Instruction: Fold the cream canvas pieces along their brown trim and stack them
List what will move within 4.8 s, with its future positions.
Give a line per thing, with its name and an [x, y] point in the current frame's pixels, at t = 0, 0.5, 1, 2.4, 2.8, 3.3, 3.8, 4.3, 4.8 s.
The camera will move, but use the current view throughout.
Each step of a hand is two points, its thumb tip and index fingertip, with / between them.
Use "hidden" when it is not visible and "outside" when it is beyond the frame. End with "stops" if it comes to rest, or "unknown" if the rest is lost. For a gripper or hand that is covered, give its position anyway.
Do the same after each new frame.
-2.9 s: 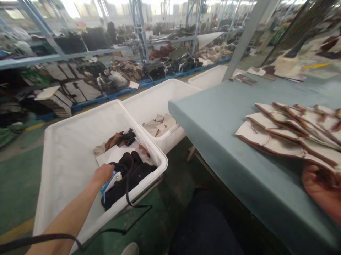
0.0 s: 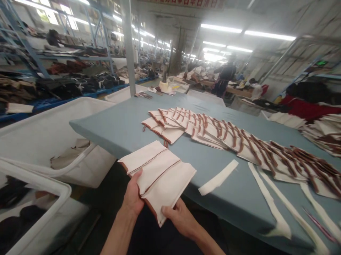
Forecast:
cream canvas pouch with brown trim: [158, 177] [161, 189] [182, 215] [196, 226] [204, 244] outside [216, 252] [217, 253] [212, 244]
left hand: [143, 165]/[147, 165] [135, 177]/[139, 168] [165, 216]/[165, 208] [194, 223]/[196, 233] [191, 223]/[194, 225] [195, 229]/[195, 242] [201, 220]/[201, 232] [209, 228]/[210, 238] [209, 223]/[207, 237]
right hand: [160, 209]/[157, 199] [214, 179]/[191, 175] [208, 208]/[201, 195] [197, 247]/[206, 234] [195, 241]/[206, 230] [199, 252]/[203, 236] [207, 228]/[214, 228] [212, 229]/[219, 230] [205, 227]/[216, 228]

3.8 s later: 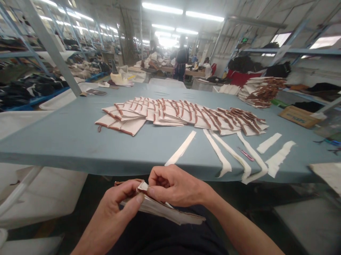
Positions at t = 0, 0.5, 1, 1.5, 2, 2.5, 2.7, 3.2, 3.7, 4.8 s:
cream canvas pouch with brown trim: [157, 208] [158, 209] [154, 206] [147, 211] [163, 230] [160, 224] [162, 226] [144, 199] [169, 215] [166, 214]
left hand: [144, 191]/[148, 200] [151, 194]/[156, 201] [153, 190]/[156, 201] [146, 195]/[146, 211] [150, 184]/[151, 200] [150, 195]/[151, 214] [152, 197]/[150, 217] [143, 182]/[146, 190] [166, 186]/[165, 199] [167, 177]/[166, 182]
right hand: [147, 195]/[154, 192] [155, 194]/[160, 191] [152, 195]/[159, 190] [152, 199]/[153, 197] [153, 195]/[154, 187] [147, 204]/[154, 194] [145, 213]/[158, 196] [144, 191]/[152, 189] [165, 201]/[170, 198] [161, 178]/[166, 178]

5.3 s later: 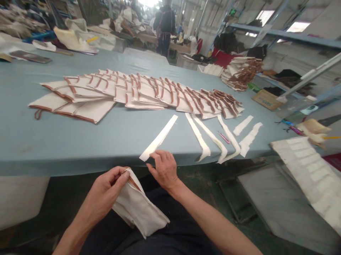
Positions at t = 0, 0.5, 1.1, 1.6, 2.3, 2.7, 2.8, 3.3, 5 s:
cream canvas pouch with brown trim: [136, 205] [139, 202] [143, 188] [143, 188] [143, 188] [143, 188] [143, 188] [143, 188] [140, 227]
white fabric strip: [159, 138] [159, 138] [161, 135] [163, 133] [169, 125] [188, 93] [195, 82] [160, 115] [116, 202]
left hand: [132, 172]/[132, 181] [135, 167]/[133, 173] [147, 155]/[146, 161] [145, 158]/[147, 152] [145, 160]/[148, 154] [144, 159]/[147, 155] [145, 158]/[148, 155] [147, 158]/[146, 154] [128, 202]/[137, 183]
right hand: [150, 162]/[150, 156] [146, 154]/[148, 156] [151, 151]/[150, 156] [157, 140]/[157, 146] [187, 91]/[188, 94] unknown

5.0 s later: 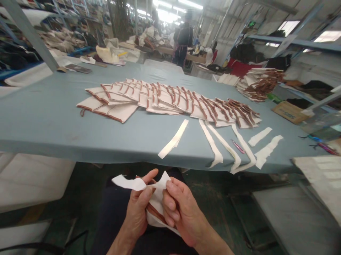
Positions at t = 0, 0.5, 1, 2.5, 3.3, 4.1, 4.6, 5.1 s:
cream canvas pouch with brown trim: [156, 212] [148, 212] [144, 211] [146, 211] [142, 200] [143, 196] [138, 196] [135, 193]
white fabric strip: [142, 184] [132, 180] [132, 178] [150, 171] [156, 180] [151, 180] [152, 177] [151, 176]
left hand: [152, 185]/[155, 175] [139, 181]/[140, 182] [125, 172]/[130, 174] [123, 165]/[128, 195] [138, 181]/[138, 189] [147, 180]/[155, 180] [140, 178]/[148, 179] unknown
right hand: [167, 179]/[165, 194] [164, 170]/[165, 187] [162, 181]/[165, 198] [150, 171]/[151, 181] [157, 186]/[154, 187] [147, 178]/[152, 187] [143, 170]/[148, 179] [141, 169]/[146, 176]

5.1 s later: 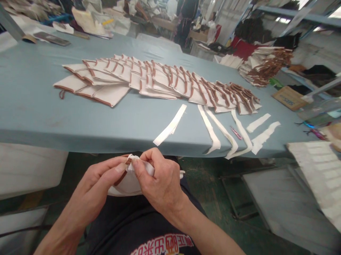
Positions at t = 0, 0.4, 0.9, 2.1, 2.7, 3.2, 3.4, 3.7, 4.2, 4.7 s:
cream canvas pouch with brown trim: [128, 183] [131, 169] [136, 194] [127, 177] [132, 197] [130, 204] [136, 216] [133, 217] [133, 207] [134, 202]
white fabric strip: [144, 166] [146, 166] [148, 190] [140, 198] [148, 203] [149, 210] [161, 213] [155, 228] [145, 226] [132, 221]
right hand: [133, 159]/[139, 165] [134, 160]/[142, 167] [114, 173]/[141, 170] [122, 185]/[138, 189] [116, 188]/[134, 182] [121, 178]/[134, 175] [132, 163]/[135, 165] [124, 193]/[120, 168] [128, 190]/[143, 183] [115, 183]/[141, 183]

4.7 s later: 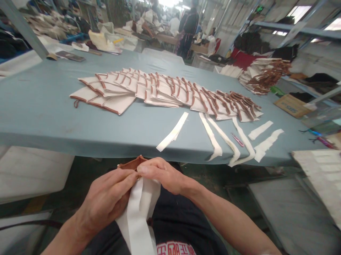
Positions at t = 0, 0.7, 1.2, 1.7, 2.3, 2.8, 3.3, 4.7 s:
cream canvas pouch with brown trim: [140, 202] [141, 208] [133, 211] [135, 214] [136, 222] [149, 203] [150, 221] [145, 218]
white fabric strip: [137, 218] [155, 233] [138, 234] [140, 238] [152, 230] hidden hidden hidden
left hand: [127, 185]/[140, 180] [140, 188]/[126, 210] [129, 194]/[118, 213] [132, 198]/[125, 214] [140, 182]/[117, 197] [133, 184]/[135, 192] [141, 187]/[139, 199] unknown
right hand: [126, 181]/[146, 184] [139, 195]/[150, 195] [141, 191]/[148, 193] [144, 207]/[151, 201] [125, 203]/[154, 195] [163, 164]/[171, 173] [144, 205]/[152, 191] [134, 183]/[135, 180]

